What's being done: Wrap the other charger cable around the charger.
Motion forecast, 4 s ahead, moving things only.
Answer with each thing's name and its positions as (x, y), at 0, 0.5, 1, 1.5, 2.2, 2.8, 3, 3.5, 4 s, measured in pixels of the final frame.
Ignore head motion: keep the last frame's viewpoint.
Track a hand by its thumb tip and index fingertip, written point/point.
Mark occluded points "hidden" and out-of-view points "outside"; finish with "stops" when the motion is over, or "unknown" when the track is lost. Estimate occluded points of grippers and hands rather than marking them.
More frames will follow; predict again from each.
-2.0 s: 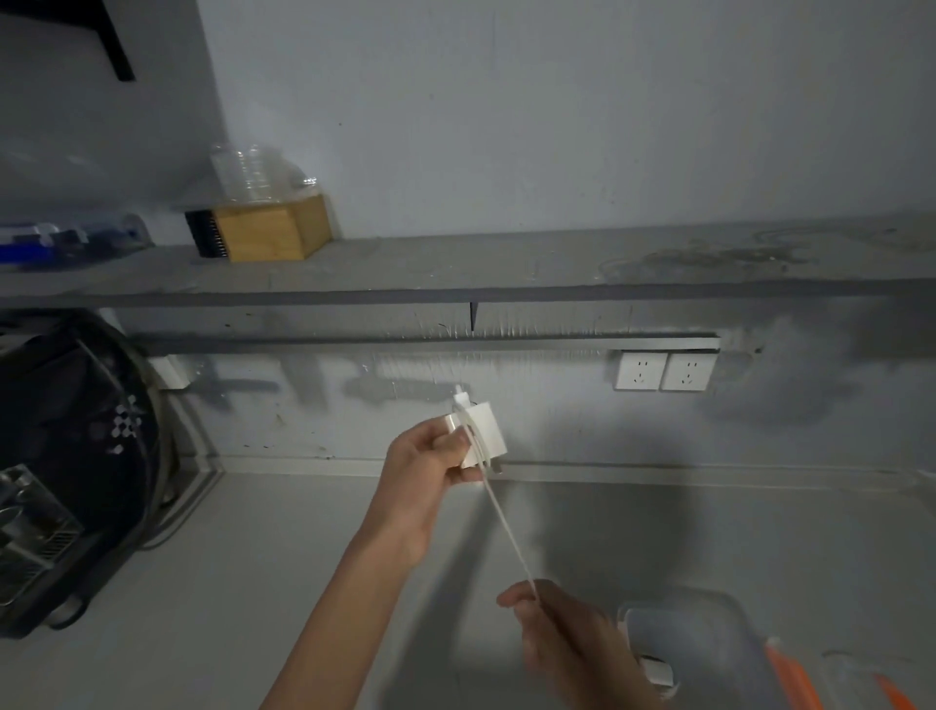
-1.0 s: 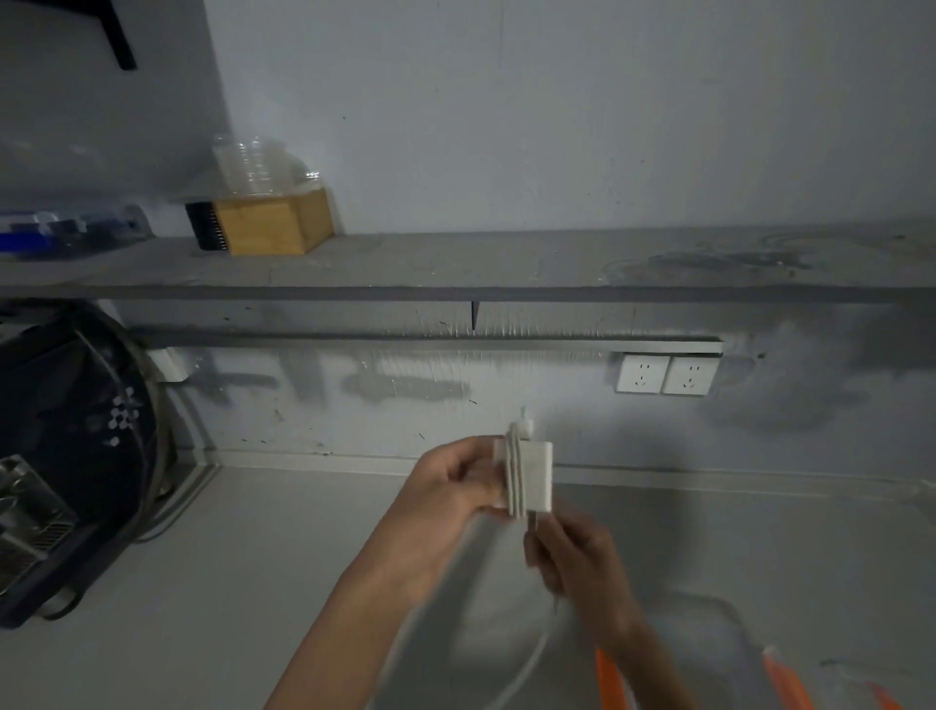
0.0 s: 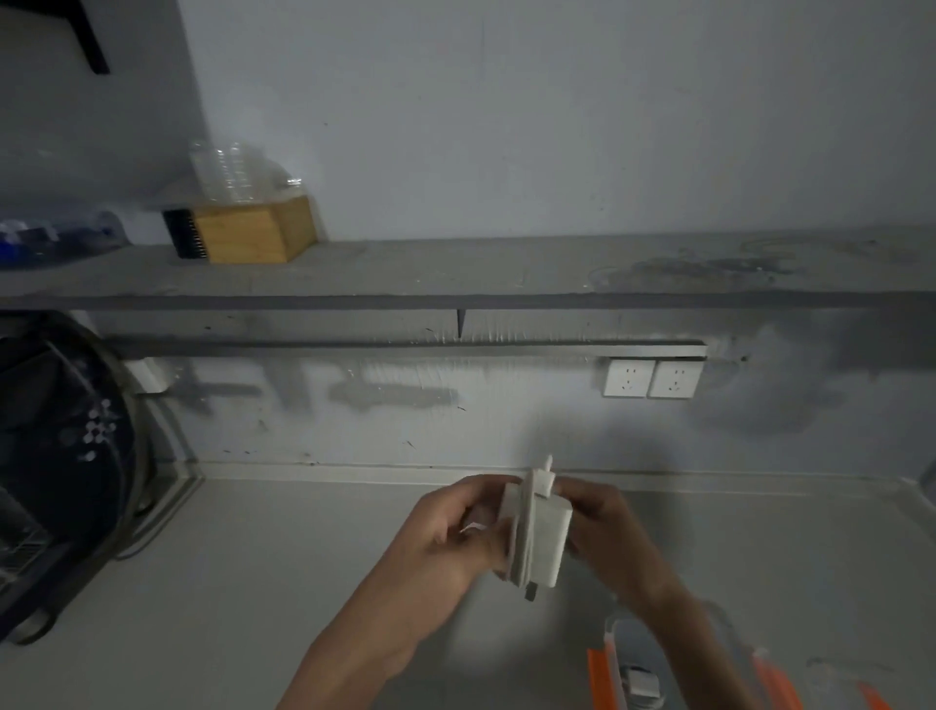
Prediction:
white charger with cable: (537, 534) (483, 475) (542, 508) (543, 513) (499, 535) (459, 497) (454, 496) (465, 507) (513, 516)
left hand: (525, 527)/(549, 497) (464, 481)/(485, 465) (537, 514)/(546, 484) (539, 493)/(556, 493) (495, 549)/(516, 516) (482, 504)/(474, 482) (485, 514)/(474, 478) (481, 512)/(497, 496) (514, 496)/(516, 509)
right hand: (527, 495)/(526, 522) (518, 585)/(504, 564) (573, 510)/(591, 476) (558, 531)/(560, 479) (500, 512)/(486, 486) (480, 503)/(479, 461) (474, 516)/(470, 466) (472, 507)/(455, 474) (516, 490)/(519, 479)

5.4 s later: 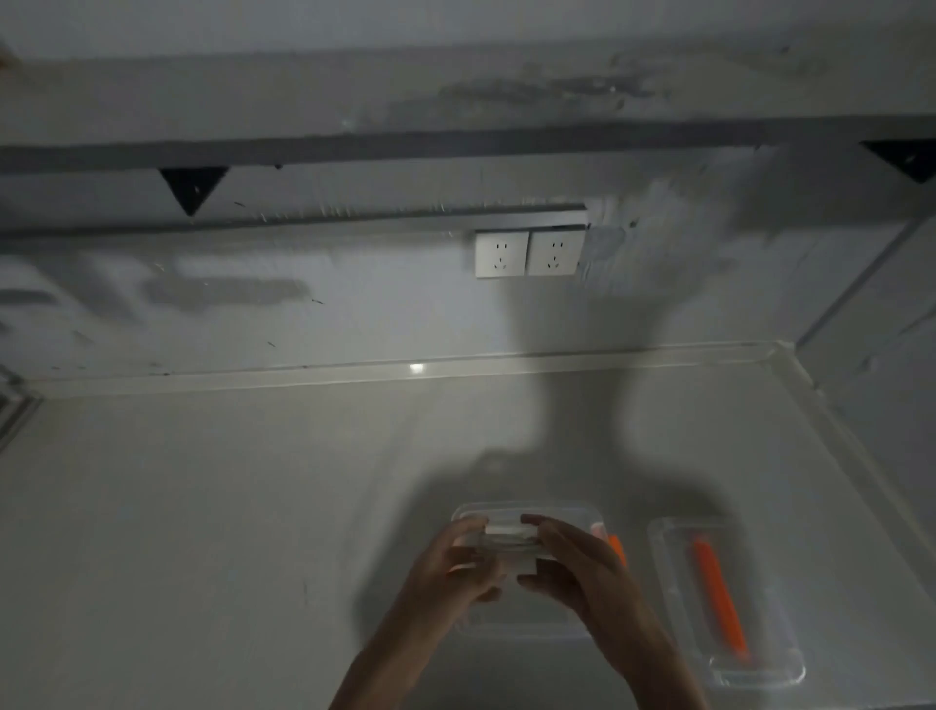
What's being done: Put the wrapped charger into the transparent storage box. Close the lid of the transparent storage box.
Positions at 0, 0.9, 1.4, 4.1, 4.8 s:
white charger with cable: (510, 539) (548, 566) (551, 563) hidden (540, 552)
left hand: (504, 570)/(491, 527) (549, 543)/(540, 559) (546, 538)/(546, 551) unknown
right hand: (545, 534)/(522, 527) (595, 552)/(606, 518) (598, 556)/(601, 523) unknown

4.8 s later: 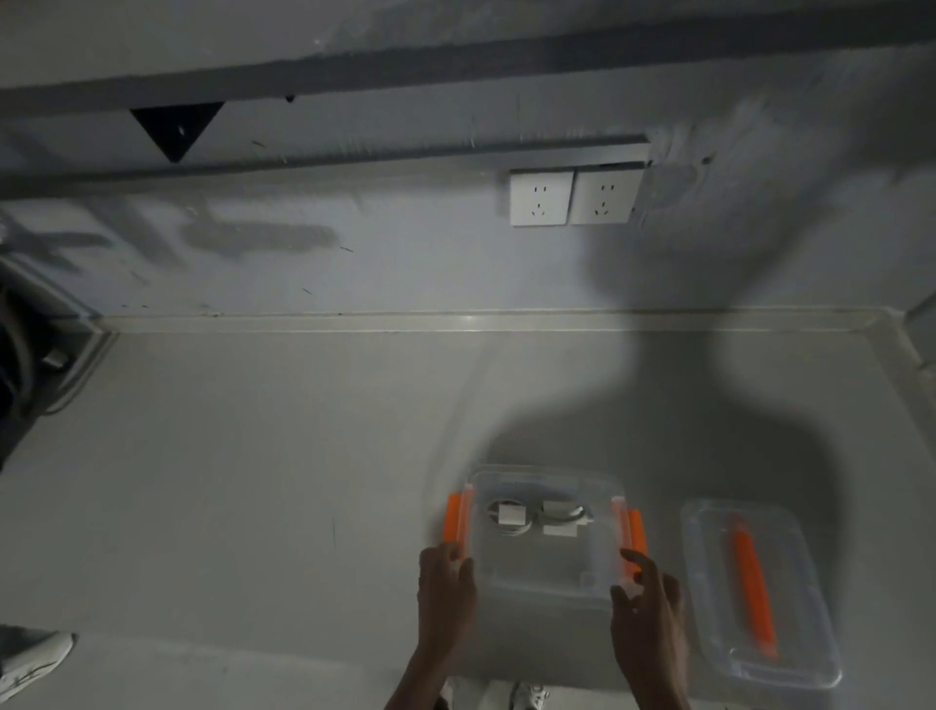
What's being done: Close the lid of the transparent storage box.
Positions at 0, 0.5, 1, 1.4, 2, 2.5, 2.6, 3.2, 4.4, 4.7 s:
transparent storage box with orange latches: (544, 533) (538, 530) (530, 569) (552, 539) stops
transparent lid with orange handle: (758, 590) (758, 590) (758, 590) (758, 590) (758, 590) (758, 590) (758, 590) (758, 590) (769, 587) (754, 495)
left hand: (466, 561)/(463, 553) (475, 552)/(471, 549) (434, 510)/(437, 504) (389, 185)/(334, 8) unknown
right hand: (612, 593)/(621, 555) (621, 576)/(616, 540) (601, 517)/(614, 496) (636, 245)/(713, 22) unknown

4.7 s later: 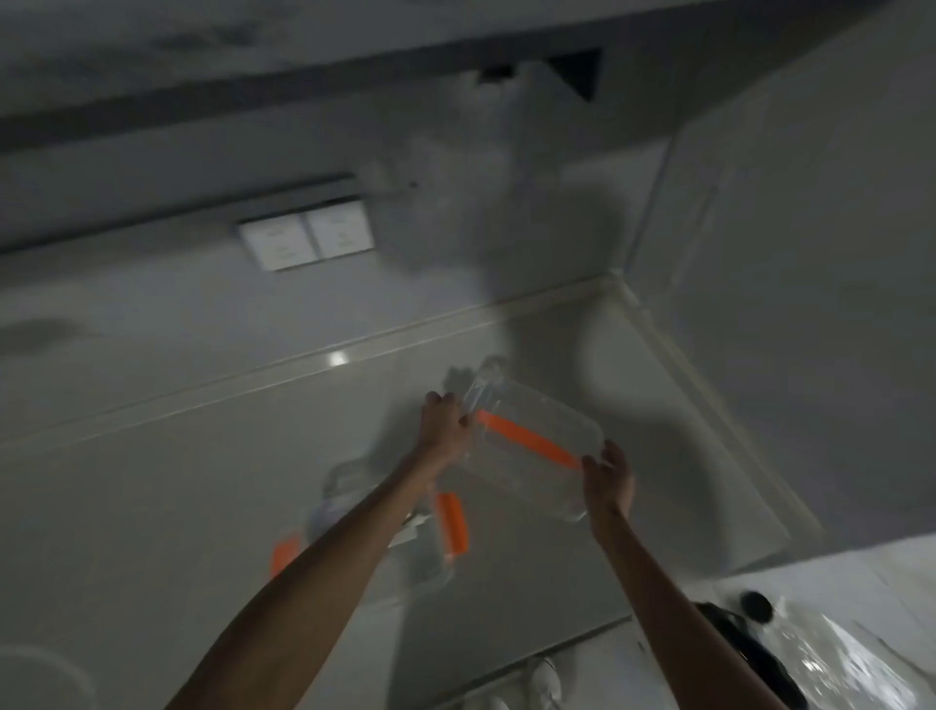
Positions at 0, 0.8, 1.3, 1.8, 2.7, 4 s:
transparent lid with orange handle: (529, 444) (357, 542) stops
left hand: (475, 417)/(457, 413) (282, 580)/(270, 563) (291, 578)/(264, 568) (283, 573)/(287, 566) (282, 577)/(276, 570) (314, 585)/(306, 560)
right hand: (583, 465)/(601, 448) (435, 522)/(429, 486) (430, 525)/(431, 490) (428, 520)/(433, 484) (421, 523)/(445, 508) (369, 575)/(400, 531)

